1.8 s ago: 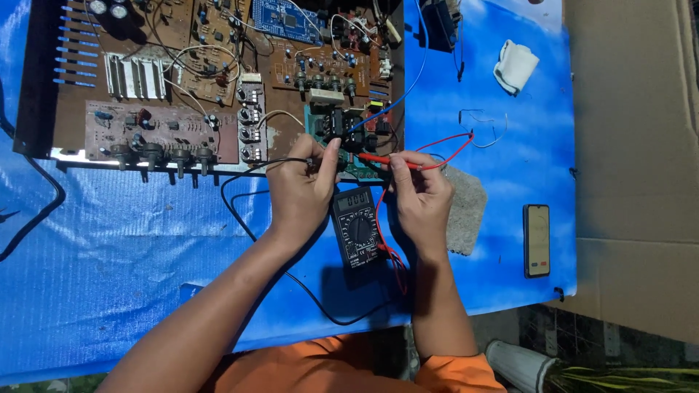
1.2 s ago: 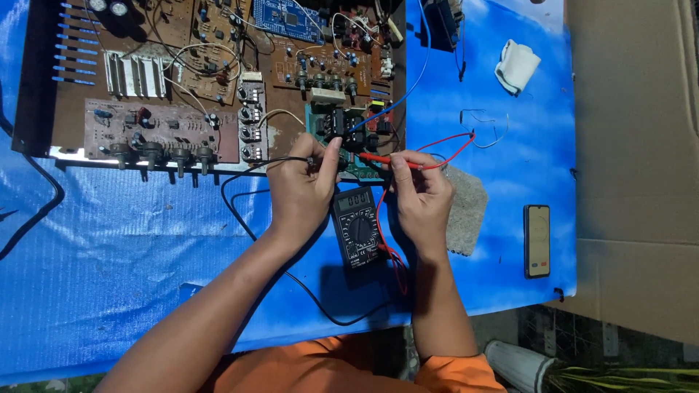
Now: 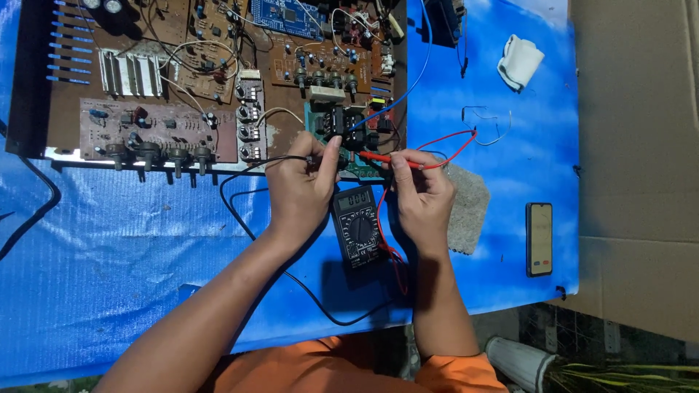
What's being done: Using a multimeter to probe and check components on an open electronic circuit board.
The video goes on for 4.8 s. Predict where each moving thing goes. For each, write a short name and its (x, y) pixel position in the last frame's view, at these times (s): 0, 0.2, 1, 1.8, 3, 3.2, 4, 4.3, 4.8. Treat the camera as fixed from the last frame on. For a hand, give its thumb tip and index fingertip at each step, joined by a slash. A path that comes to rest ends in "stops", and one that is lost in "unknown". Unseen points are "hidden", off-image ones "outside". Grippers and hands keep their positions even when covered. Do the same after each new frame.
red multimeter probe: (389, 159) (389, 159) (390, 158) (428, 144) (421, 104) stops
black multimeter probe: (320, 158) (320, 158) (320, 157) (328, 171) (224, 236) (232, 238) (205, 201) (237, 164) (299, 42)
left hand: (337, 140)/(333, 169) (339, 140)/(334, 170) (341, 141)/(334, 169) (350, 149)/(344, 179) (218, 234)/(213, 241) (225, 234)/(215, 243) (203, 190)/(195, 201) (238, 141)/(225, 157) (325, 14)/(307, 41)
right hand: (397, 158)/(393, 156) (396, 158)/(392, 156) (396, 158)/(393, 156) (442, 140)/(434, 141) (417, 100)/(417, 99) (417, 101)/(417, 101) (420, 100)/(423, 98) stops

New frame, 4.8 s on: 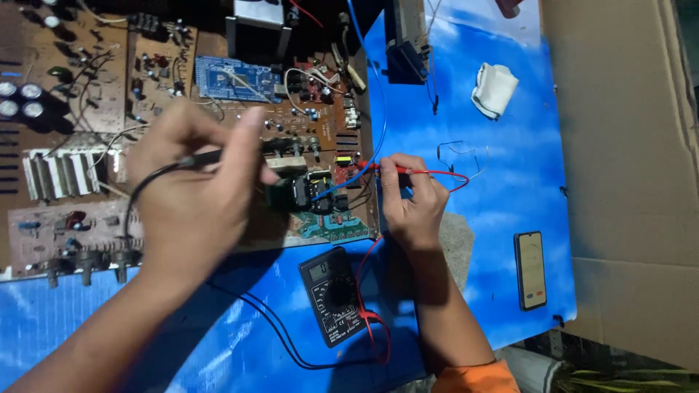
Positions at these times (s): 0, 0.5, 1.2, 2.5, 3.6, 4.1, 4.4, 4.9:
black multimeter probe: (224, 155) (312, 146) (330, 143) (339, 139) (342, 131) (342, 121) stops
left hand: (253, 118)/(233, 152) (339, 129)/(317, 156) (346, 127)/(334, 149) (356, 133)/(341, 148) (359, 128)/(344, 140) (354, 120)/(343, 130) (354, 124)/(343, 133) (349, 123)/(339, 134)

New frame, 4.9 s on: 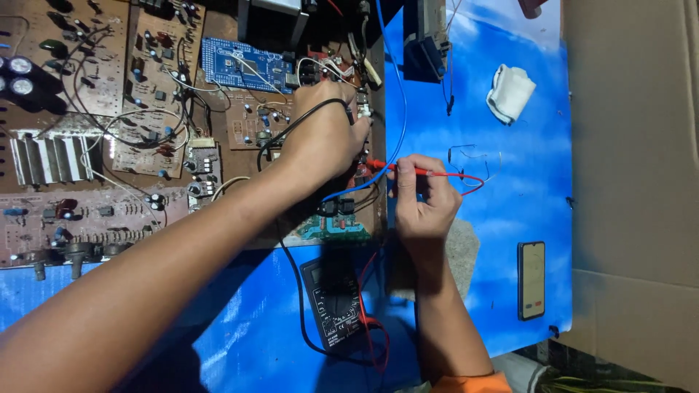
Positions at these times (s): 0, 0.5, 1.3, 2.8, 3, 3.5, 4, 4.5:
black multimeter probe: (351, 116) (354, 114) (353, 110) (356, 114) (353, 112) (355, 107) (331, 103) (331, 108)
left hand: (360, 116)/(349, 127) (362, 119)/(352, 127) (360, 116)/(352, 124) (367, 120)/(355, 129) (367, 117)/(354, 128) (368, 110)/(355, 120) (347, 105)/(333, 118) (347, 111)/(335, 123)

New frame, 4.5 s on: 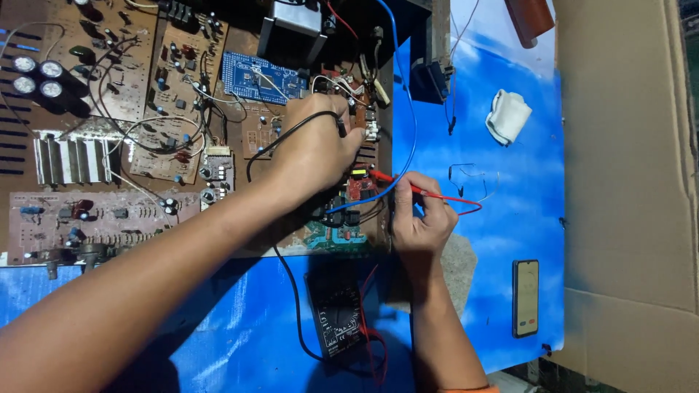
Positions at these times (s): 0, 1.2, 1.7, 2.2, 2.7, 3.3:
red multimeter probe: (399, 183) (402, 198) (400, 204) (383, 160) (356, 129) (354, 128)
black multimeter probe: (341, 128) (300, 142) (231, 214) (200, 146) (271, 131) (280, 123)
left hand: (356, 131)/(344, 142) (326, 135)/(301, 151) (260, 191)/(238, 221) (230, 120)/(213, 152) (299, 111)/(282, 136) (304, 110)/(293, 125)
right hand: (405, 179)/(398, 178) (408, 194)/(407, 193) (409, 201)/(406, 199) (385, 166)/(387, 151) (362, 128)/(358, 119) (359, 127)/(354, 118)

